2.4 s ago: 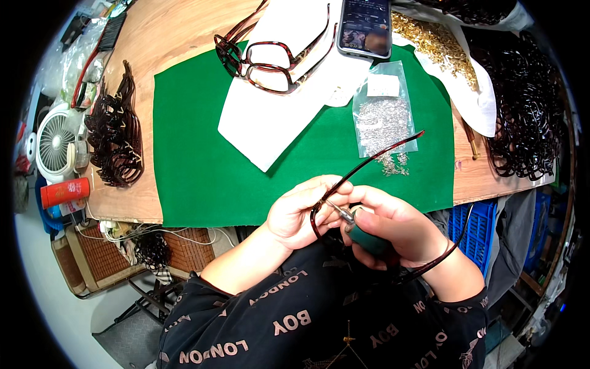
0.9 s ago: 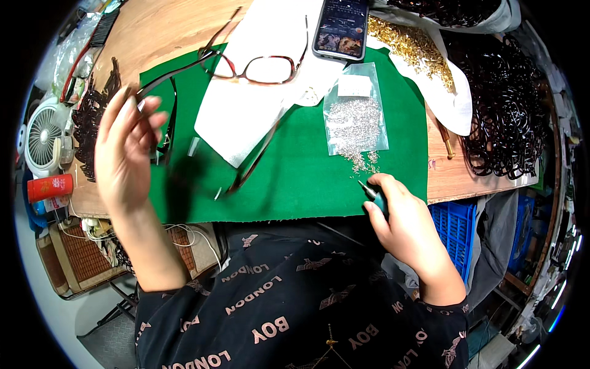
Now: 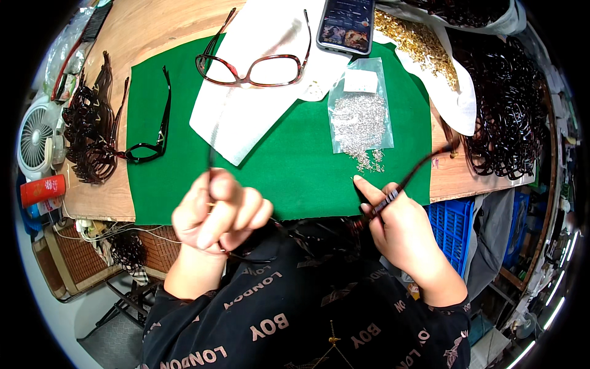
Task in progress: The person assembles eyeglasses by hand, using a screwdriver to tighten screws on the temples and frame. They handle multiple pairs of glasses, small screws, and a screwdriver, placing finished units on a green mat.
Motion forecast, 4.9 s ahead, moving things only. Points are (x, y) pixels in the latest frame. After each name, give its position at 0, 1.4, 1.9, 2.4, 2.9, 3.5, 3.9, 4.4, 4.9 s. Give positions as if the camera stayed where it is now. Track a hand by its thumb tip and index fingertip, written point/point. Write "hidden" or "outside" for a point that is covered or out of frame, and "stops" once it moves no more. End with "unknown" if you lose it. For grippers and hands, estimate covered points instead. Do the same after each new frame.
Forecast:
teal and red electric screwdriver: (366, 200) (349, 231) (367, 201) (370, 199) (372, 197) (344, 240) (340, 241) (355, 246) (378, 203)
tortoiseshell eyeglasses: (290, 235) (322, 259) (215, 189) (171, 213) (120, 200) (324, 262) (325, 262) (315, 274) (122, 185)
tortoiseshell eyeglasses: (244, 77) (244, 77) (244, 77) (278, 103) (269, 144) stops
left hand: (192, 193)/(223, 195) (271, 204)/(297, 203) (242, 178)/(214, 138) (121, 251)/(115, 198) (93, 207)/(77, 178) (285, 185)/(322, 186) (286, 187)/(324, 185) (268, 242)/(300, 219) (154, 167)/(146, 155)
right hand: (370, 210)/(364, 182) (339, 233)/(330, 210) (363, 207)/(363, 181) (368, 209)/(361, 184) (368, 202)/(359, 175) (339, 211)/(309, 202) (332, 210)/(303, 213) (350, 220)/(321, 207) (380, 180)/(360, 167)

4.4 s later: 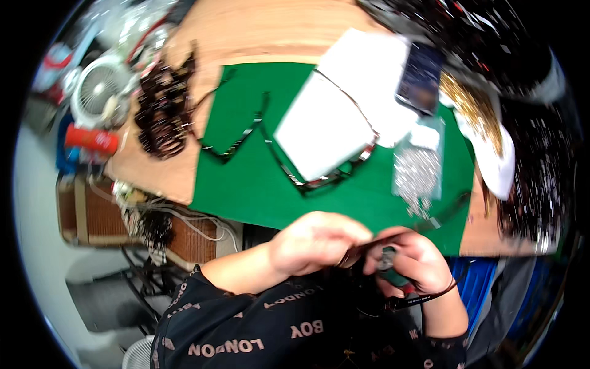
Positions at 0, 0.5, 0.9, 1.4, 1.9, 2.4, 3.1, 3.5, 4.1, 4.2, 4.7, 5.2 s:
teal and red electric screwdriver: (394, 272) (418, 243) (437, 246) (420, 246) (417, 241) (406, 249) (384, 263) (389, 265) (420, 237) (417, 239) (415, 242) (412, 244)
tortoiseshell eyeglasses: (364, 281) (210, 162) (228, 147) stops
tortoiseshell eyeglasses: (343, 173) (343, 173) (330, 183) (211, 210) (283, 211) (372, 257) (371, 278) (372, 278) (319, 193) (317, 195) (340, 199) (362, 278)
left hand: (332, 249)/(361, 238) (236, 160)/(232, 147) (292, 181)/(309, 174) (160, 177)/(167, 129) (182, 213)/(184, 177) (318, 198)/(353, 193) (349, 200)/(382, 211) (367, 209)/(387, 223) (346, 199)/(347, 163) (353, 210)/(358, 184) (270, 219)/(298, 197) (339, 198)/(365, 212)
right hand: (396, 249)/(375, 234) (424, 224)/(410, 210) (429, 247)/(434, 227) (414, 248)/(424, 226) (410, 244)/(417, 220) (412, 246)/(411, 224) (380, 238)/(363, 226) (384, 244)/(368, 237) (414, 241)/(422, 222) (413, 241)/(418, 221) (409, 243)/(411, 221) (402, 249)/(399, 225)

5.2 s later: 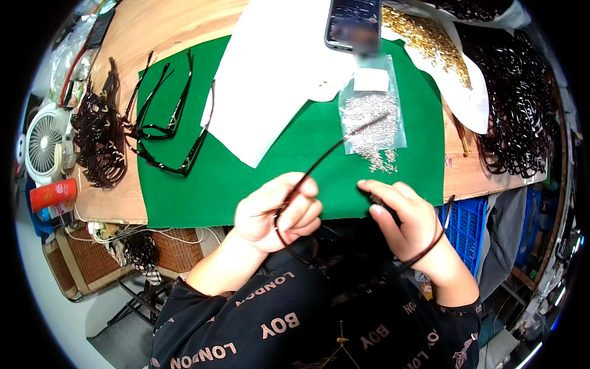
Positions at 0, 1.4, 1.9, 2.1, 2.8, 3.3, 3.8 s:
teal and red electric screwdriver: (383, 207) (365, 251) (348, 175) stops
tortoiseshell eyeglasses: (327, 266) (335, 307) (163, 211) (160, 160) (151, 151) stops
left hand: (277, 180)/(312, 188) (281, 260)/(317, 244) (180, 175)/(173, 168) (188, 131)/(180, 125) (120, 89)/(106, 90) (101, 130)/(93, 131) (118, 74)/(113, 49)
right hand: (373, 215)/(362, 189) (361, 234)/(330, 212) (375, 198)/(369, 187) (349, 228)/(344, 224) (346, 193)/(347, 189) (285, 188)/(287, 183) (296, 195)/(296, 188)

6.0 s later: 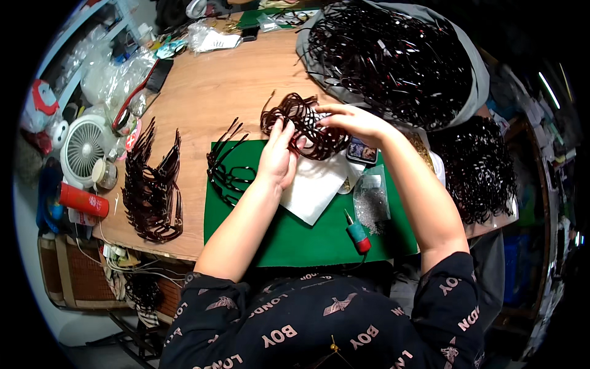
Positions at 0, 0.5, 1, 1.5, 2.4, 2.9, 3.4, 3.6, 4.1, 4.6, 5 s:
teal and red electric screwdriver: (358, 235) (358, 235) (358, 235) (358, 235) (352, 232) (391, 253) (378, 250) (376, 250) (378, 249) (360, 253) (359, 250)
tortoiseshell eyeglasses: (226, 173) (232, 175) (210, 189) (204, 211) stops
tortoiseshell eyeglasses: (224, 187) (233, 186) (207, 198) (204, 216) stops
tortoiseshell eyeglasses: (222, 197) (235, 197) (203, 206) (204, 220) stops
bunch of tortoiseshell eyeglasses: (304, 127) (287, 134) (283, 132) (286, 131) (302, 135) stops
tortoiseshell eyeglasses: hidden hidden hidden hidden (292, 220) (344, 252) (346, 260) (346, 258) (345, 261) (344, 270) (345, 269)
left hand: (290, 123)/(289, 118) (260, 183)/(249, 163) (218, 183)/(210, 186) (278, 203)/(282, 193) (259, 211)/(269, 167) (293, 213)/(315, 221) (310, 214)/(331, 219) (321, 212)/(341, 217) (315, 209)/(333, 213) (323, 214)/(342, 216) (325, 215)/(345, 221)
right hand: (323, 120)/(314, 114) (300, 156)/(301, 132) (310, 135)/(311, 128) (314, 127)/(317, 125) (349, 242)/(356, 217) (384, 254)/(386, 245) (377, 253)/(378, 236) (376, 254)/(374, 236) (379, 251)/(375, 237) (355, 237)/(336, 233) (354, 231)/(335, 233)

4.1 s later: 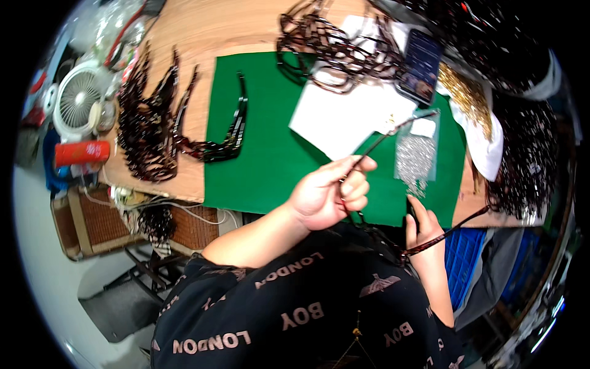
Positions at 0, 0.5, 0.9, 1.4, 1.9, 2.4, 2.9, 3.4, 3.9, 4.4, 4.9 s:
teal and red electric screwdriver: (412, 215) (396, 232) (396, 229) (421, 214) (413, 210) (410, 213) (404, 237) (405, 239) (412, 195) (419, 229) (421, 220)
tortoiseshell eyeglasses: (373, 235) (371, 246) (373, 246) (358, 223) (327, 182) (393, 227) (379, 255) (383, 254) (222, 208) (230, 190) (237, 177)
left hand: (347, 153)/(371, 166) (358, 162)/(382, 171) (360, 167)/(385, 180) (314, 133)/(341, 137) (357, 206)/(363, 186) (276, 159)/(328, 178) (368, 167)/(389, 183) (372, 175)/(391, 189) (259, 196)/(253, 170) (260, 89)/(248, 68) (240, 28)/(239, 23)
right hand: (412, 217)/(413, 198) (394, 208)/(369, 193) (395, 201)/(369, 195) (416, 212)/(417, 194) (409, 215)/(416, 198) (408, 217)/(410, 198) (405, 214)/(378, 200) (405, 212)/(378, 203) (416, 169)/(397, 163) (425, 208)/(410, 195) (415, 218)/(424, 204)

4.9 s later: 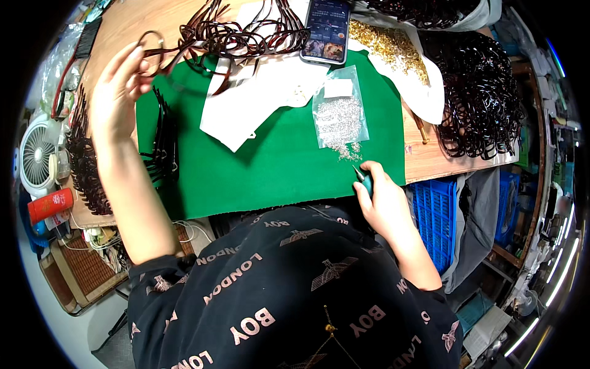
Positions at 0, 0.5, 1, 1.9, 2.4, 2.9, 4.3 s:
teal and red electric screwdriver: (367, 184) (356, 187) (347, 200) (359, 190) (358, 183) (352, 207) (329, 179)
tortoiseshell eyeglasses: (171, 60) (158, 151) (321, 229) (313, 224) (274, 179) (292, 234) (149, 222)
left hand: (138, 52)/(142, 46) (78, 167)/(90, 104) (277, 154)/(300, 160) (268, 152)/(289, 154) (308, 197)/(308, 178) (236, 153)/(273, 148) (170, 192)/(161, 172)
right hand: (360, 183)/(367, 167) (349, 187)/(349, 165) (339, 194)/(324, 178) (347, 184)/(343, 171) (353, 182)/(350, 162) (345, 184)/(322, 169) (321, 153)/(304, 158)

